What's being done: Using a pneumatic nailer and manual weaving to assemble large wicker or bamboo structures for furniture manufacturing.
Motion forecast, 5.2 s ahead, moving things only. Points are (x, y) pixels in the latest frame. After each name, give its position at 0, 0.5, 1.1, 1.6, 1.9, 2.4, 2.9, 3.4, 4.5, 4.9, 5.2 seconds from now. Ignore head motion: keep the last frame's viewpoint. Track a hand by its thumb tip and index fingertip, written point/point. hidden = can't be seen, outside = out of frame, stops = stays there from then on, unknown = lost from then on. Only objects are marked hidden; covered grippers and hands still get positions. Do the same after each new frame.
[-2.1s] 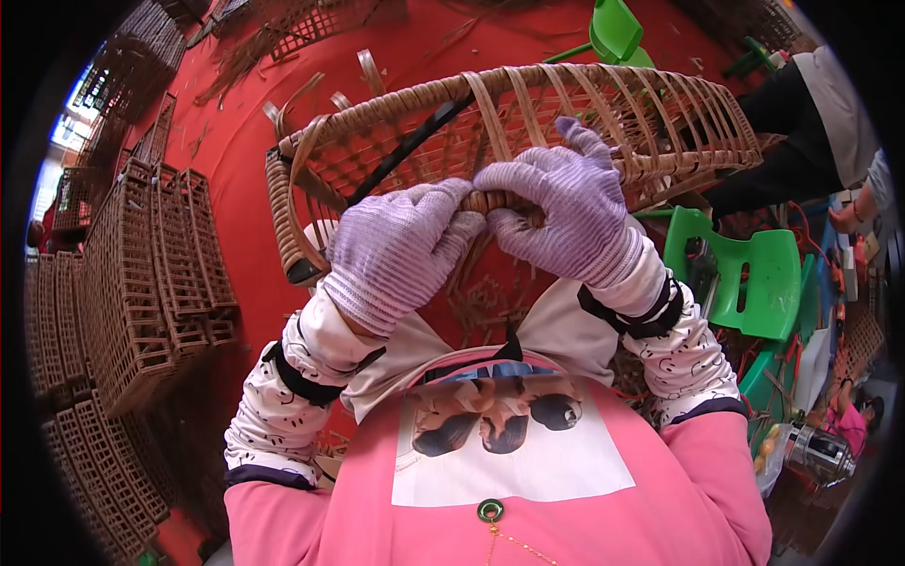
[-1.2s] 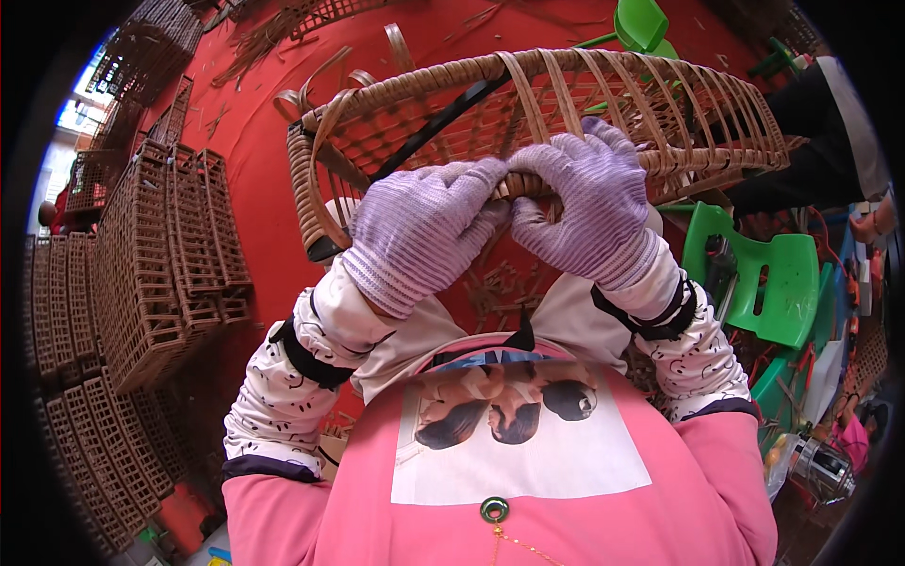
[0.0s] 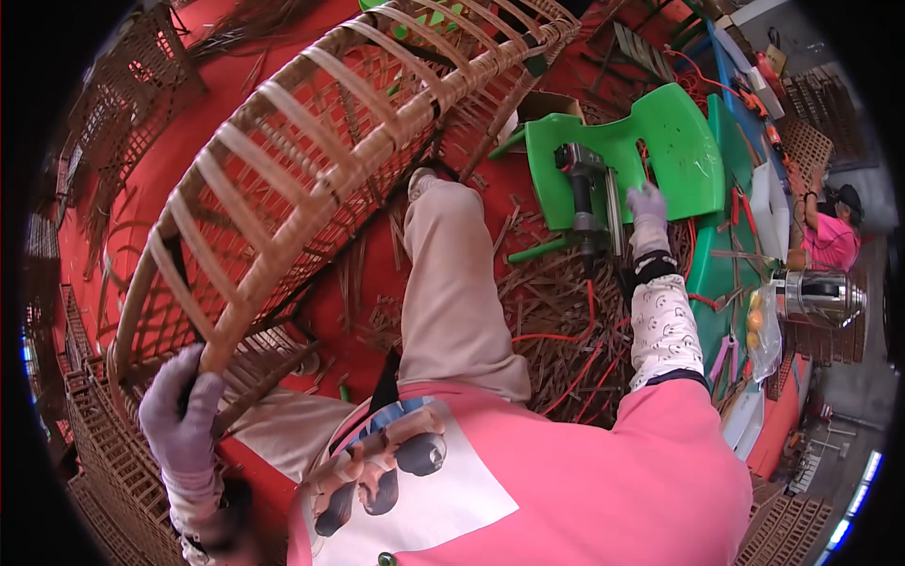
woven wicker furniture frame: (332, 191) (228, 259) (185, 316) (176, 327) (177, 324) (173, 328) (249, 243) (347, 158) (433, 107) (293, 186) (214, 274)
grey pneumatic nailer: (585, 191) (583, 174) (163, 480) (139, 486) (214, 367) (130, 492) (556, 296) (583, 178) (581, 192) stops
pink-handled cutters: (727, 354) (727, 354) (727, 354) (727, 354) (727, 354) (727, 354) (727, 354) (727, 354) (726, 336) (742, 322) (589, 168)
left hand: (208, 382)/(198, 355) (234, 376)/(208, 348) (235, 361)/(219, 339) (232, 358)/(222, 346) (237, 361)/(225, 346) (237, 358)/(227, 344) (229, 362)/(208, 339) (194, 381)/(200, 370) (257, 264)/(256, 259) (205, 372)/(197, 351) (148, 337)/(216, 357)
right hand: (624, 188)/(643, 188) (585, 187)/(587, 187) (483, 424)/(445, 321) (310, 454)/(317, 380) (351, 214)/(395, 222) (260, 526)/(240, 398) (569, 334)/(566, 310) (567, 197)/(589, 185) (702, 350)/(731, 334) (738, 309)/(738, 301) (602, 200)/(593, 133)

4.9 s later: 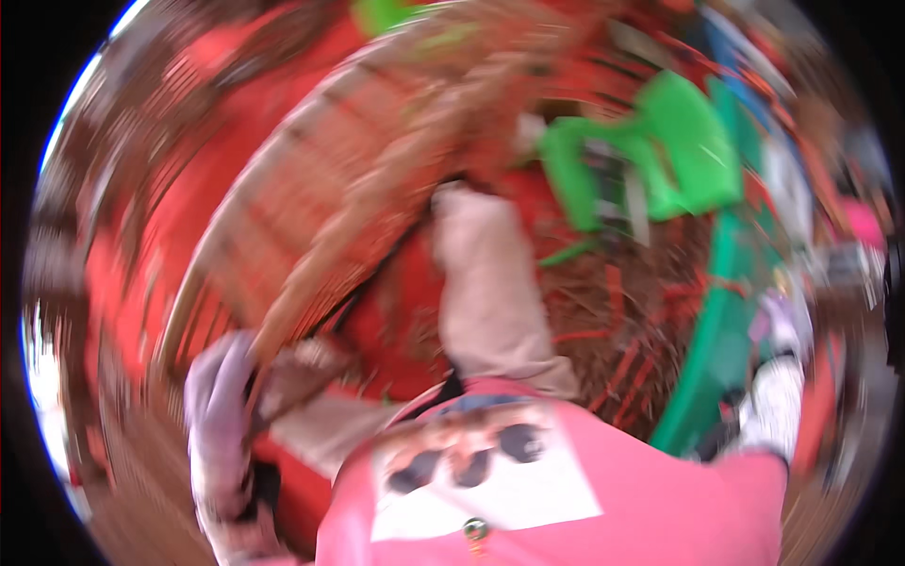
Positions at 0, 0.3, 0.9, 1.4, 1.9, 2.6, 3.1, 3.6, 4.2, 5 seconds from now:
woven wicker furniture frame: (346, 198) (280, 275) (225, 335) (219, 338) (277, 268) (294, 260) (282, 259) (307, 238) (274, 275) (259, 297)
pink-handled cutters: (771, 311) (612, 170) (274, 352) (280, 342) (643, 159) (743, 260) (745, 285) (741, 376) stops
long tan wicker strip: hidden hidden hidden hidden hidden hidden (152, 306) (174, 208) (313, 313) (123, 294)
left hand: (263, 369)/(255, 351) (210, 334)/(275, 356) (197, 384)/(249, 352) (204, 386)/(244, 353) (302, 353)/(269, 313) (294, 360)/(270, 320) (238, 347)/(225, 318) (209, 245)/(206, 245) (238, 394)/(237, 384) (193, 315)/(182, 289)
right hand: (766, 298)/(765, 290) (627, 199)/(612, 138) (355, 298)/(261, 265) (355, 290)/(267, 267) (617, 157)/(633, 96) (736, 239)/(748, 254) (738, 235)/(760, 222) (509, 186)/(499, 157) (287, 268)/(301, 375) (177, 304)/(152, 268)

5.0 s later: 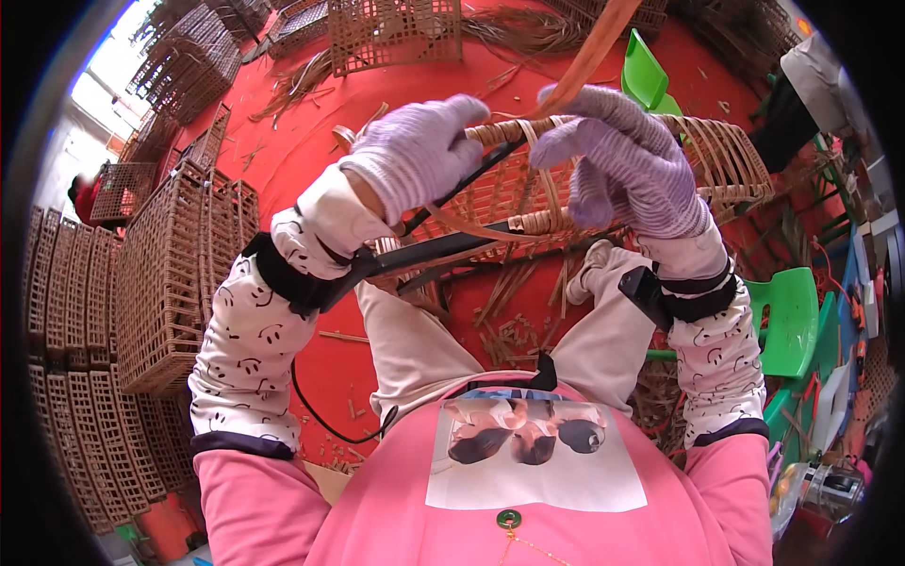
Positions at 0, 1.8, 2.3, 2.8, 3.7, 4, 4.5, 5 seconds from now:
woven wicker furniture frame: (544, 184) hidden hidden (505, 124) (558, 133) (553, 135) (569, 122) (565, 168)
long tan wicker strip: (573, 78) hidden hidden hidden (514, 143) (514, 120) (508, 100) (530, 194)
right hand: (601, 128)/(560, 91) (481, 282)/(475, 284) (473, 282)/(474, 295) (470, 301)/(468, 309) (495, 328)/(501, 334) (502, 322)/(507, 327) (520, 223)/(523, 222) (528, 272)/(509, 271)

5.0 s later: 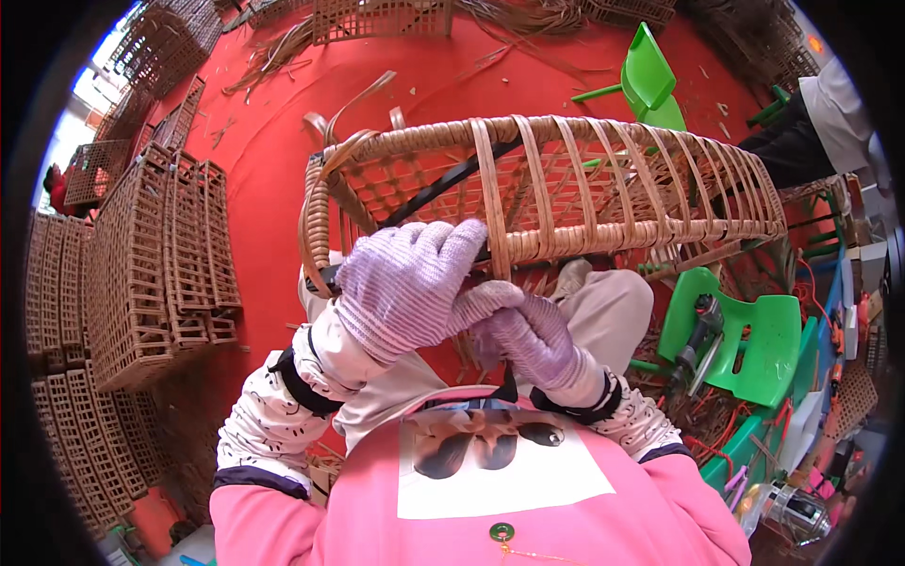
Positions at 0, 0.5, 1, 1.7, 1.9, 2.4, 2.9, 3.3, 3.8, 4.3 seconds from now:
woven wicker furniture frame: (544, 195) (538, 218) (537, 215) (555, 239) (553, 242) (559, 250) (547, 250) (545, 235) (548, 253) (547, 245)
long tan wicker strip: (495, 233) (503, 278) (490, 279) (451, 228) (435, 190) (501, 415) (491, 267) (493, 270) (477, 360) (492, 289)
left hand: (500, 288)/(478, 228) (472, 281)/(482, 240) (465, 281)/(475, 241) (487, 289)/(483, 286) (487, 291)/(484, 277) (471, 371)/(494, 365) (436, 261)/(424, 273) (470, 256)/(465, 272) (450, 334)/(470, 323) (473, 325)/(456, 293)
right hand: (488, 319)/(468, 314) (510, 346)/(490, 380) (484, 337)/(469, 371) (466, 256)/(459, 212) (495, 331)/(492, 312) (516, 321)/(494, 310) (471, 291)/(464, 287) (436, 266)/(426, 225) (485, 338)/(464, 366) (455, 290)/(456, 261)

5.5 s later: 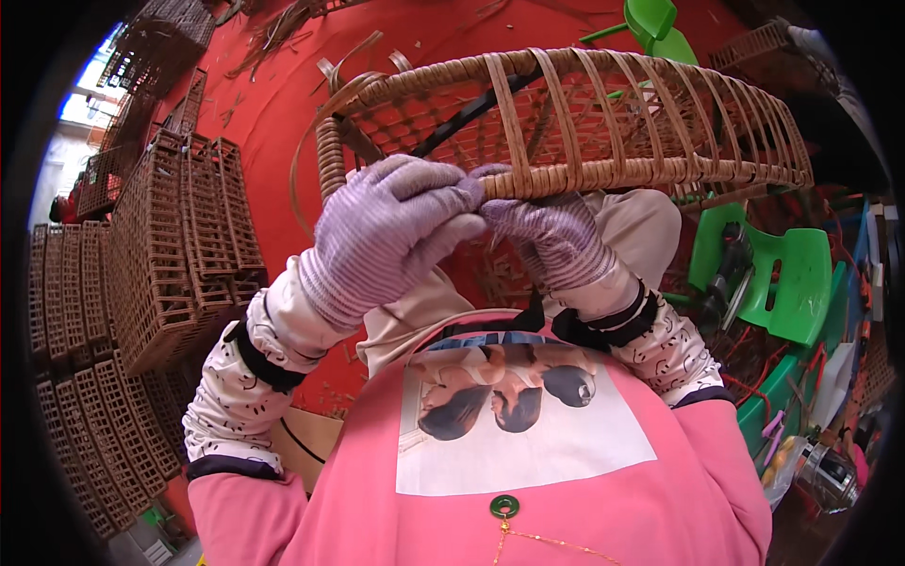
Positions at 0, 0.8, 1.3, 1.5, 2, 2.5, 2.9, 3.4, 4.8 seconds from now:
woven wicker furniture frame: (563, 127) (624, 152) (555, 133) (540, 131) (520, 122) (495, 120) (498, 115) (564, 130) (639, 120)
grey pneumatic nailer: (731, 269) (729, 271) (750, 265) (764, 289) (804, 228) (752, 199) (704, 169) (776, 300) (733, 279)
pink-handled cutters: (775, 430) (775, 430) hidden hidden hidden hidden hidden hidden (757, 442)
left hand: (470, 221)/(472, 193) (425, 224)/(425, 201) (482, 226)/(473, 186) (476, 223)/(468, 184) (501, 215)/(491, 188) (518, 198)/(506, 175) (519, 212)/(505, 192) (499, 211)/(483, 175) (490, 180)/(475, 189)
right hand: (483, 214)/(473, 184) (734, 270)/(749, 277) (735, 270)/(737, 275) (763, 285)/(762, 290) (765, 343)/(766, 285) (729, 336)/(720, 272) (707, 344)/(696, 263) (747, 355)/(751, 296) (756, 430)/(764, 422)

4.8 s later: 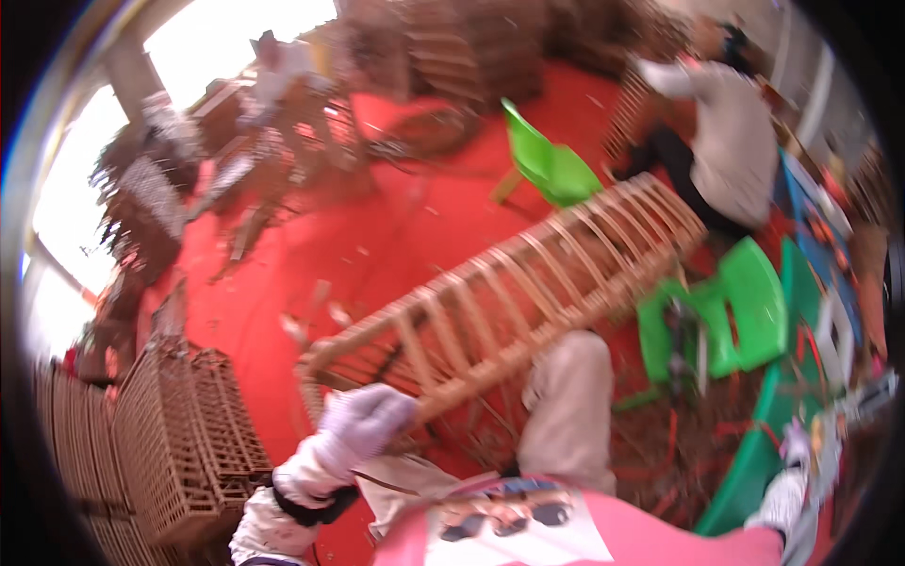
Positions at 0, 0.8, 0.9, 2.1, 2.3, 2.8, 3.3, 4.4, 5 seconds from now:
woven wicker furniture frame: (509, 304) (472, 310) (470, 315) (484, 323) stops
pink-handled cutters: (789, 441) (467, 385) (463, 386) (439, 399) (592, 307) hidden hidden (754, 437) (754, 437)
left hand: (408, 409)/(404, 414) (403, 390)/(402, 407) (403, 386)/(401, 404) (281, 387)/(299, 375) (228, 382)/(233, 369) (287, 337)/(291, 335) (338, 315)/(316, 334) (343, 312)/(340, 281) (354, 312)/(357, 305)
right hand: (784, 432)/(788, 419) (516, 391)/(493, 352) (513, 384)/(487, 345) (472, 403)/(469, 370) (602, 310)/(596, 268) (780, 399)/(792, 388) (732, 319)/(744, 297) (525, 426)/(519, 401) (481, 456)/(477, 428)

